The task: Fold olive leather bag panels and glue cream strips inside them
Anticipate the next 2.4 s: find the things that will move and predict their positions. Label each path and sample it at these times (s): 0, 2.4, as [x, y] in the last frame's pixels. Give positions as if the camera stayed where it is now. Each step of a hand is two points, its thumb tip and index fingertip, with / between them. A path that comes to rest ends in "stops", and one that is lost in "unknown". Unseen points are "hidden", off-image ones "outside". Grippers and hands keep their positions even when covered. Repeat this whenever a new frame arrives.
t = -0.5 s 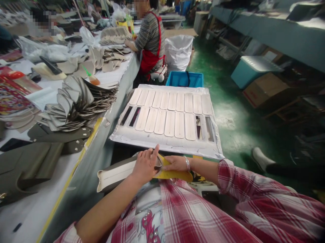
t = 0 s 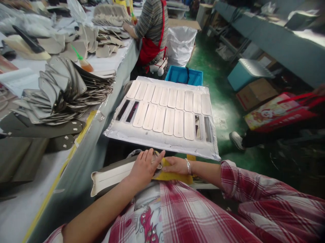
olive leather bag with cream bottom strip: [121, 177] [114, 180]
left hand: [152, 167]/[163, 152] [148, 181]/[146, 159]

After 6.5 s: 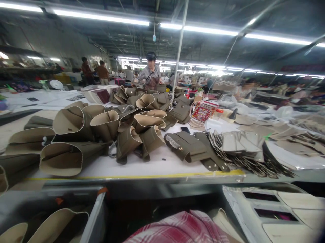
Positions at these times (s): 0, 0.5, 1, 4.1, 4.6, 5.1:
olive leather bag with cream bottom strip: hidden hidden outside outside outside [230, 241]
yellow plastic scraper: hidden hidden hidden [249, 234] outside outside

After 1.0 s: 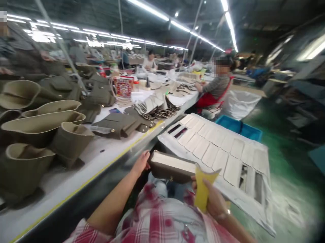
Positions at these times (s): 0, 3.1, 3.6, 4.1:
olive leather bag with cream bottom strip: [173, 167] [180, 161] [171, 161] [163, 162]
yellow plastic scraper: hidden [171, 150] [174, 150] [175, 171]
left hand: [148, 153]/[150, 152] [158, 148]/[161, 149] unknown

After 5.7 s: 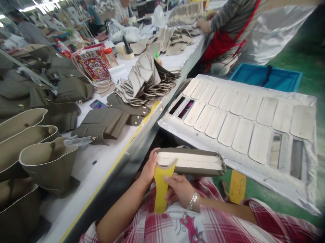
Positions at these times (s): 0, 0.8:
olive leather bag with cream bottom strip: [189, 162] [189, 169]
yellow plastic scraper: [162, 184] [158, 192]
left hand: [155, 154]/[159, 150] [171, 153]/[167, 159]

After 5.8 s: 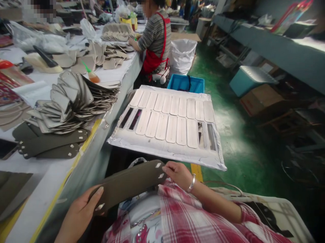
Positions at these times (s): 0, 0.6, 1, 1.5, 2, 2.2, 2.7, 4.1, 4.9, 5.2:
olive oval base panel with metal studs: [129, 184] [129, 181] [129, 181] [126, 182] [127, 182] [125, 183] [132, 179] [132, 181] [120, 185] [123, 183]
right hand: [163, 168]/[167, 175] [160, 167]/[166, 173] [156, 168]/[165, 174] [153, 170]/[162, 176] [154, 170]/[163, 175] [153, 170]/[162, 176] [160, 167]/[165, 173] [163, 167]/[169, 171] [116, 198]/[114, 172] [98, 208]/[96, 181]

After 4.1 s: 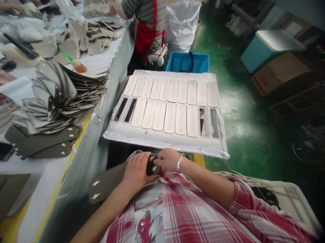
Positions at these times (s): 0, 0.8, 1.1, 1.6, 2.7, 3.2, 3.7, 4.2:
olive oval base panel with metal studs: [122, 178] [108, 184] [112, 181] [105, 182] [117, 179] [119, 179] [121, 178] [115, 181]
left hand: [157, 176]/[151, 154] [76, 197]/[79, 200] [80, 192]/[79, 200] [79, 190]/[75, 196] [136, 184]/[132, 163] [149, 177]/[146, 157] [150, 183]/[142, 158] [80, 196]/[87, 182]
right hand: [156, 162]/[162, 166] [104, 197]/[102, 171] [91, 205]/[87, 179] [89, 203]/[87, 177] [142, 186]/[137, 158] [151, 164]/[148, 156] [150, 165]/[149, 151] [102, 213]/[88, 190]

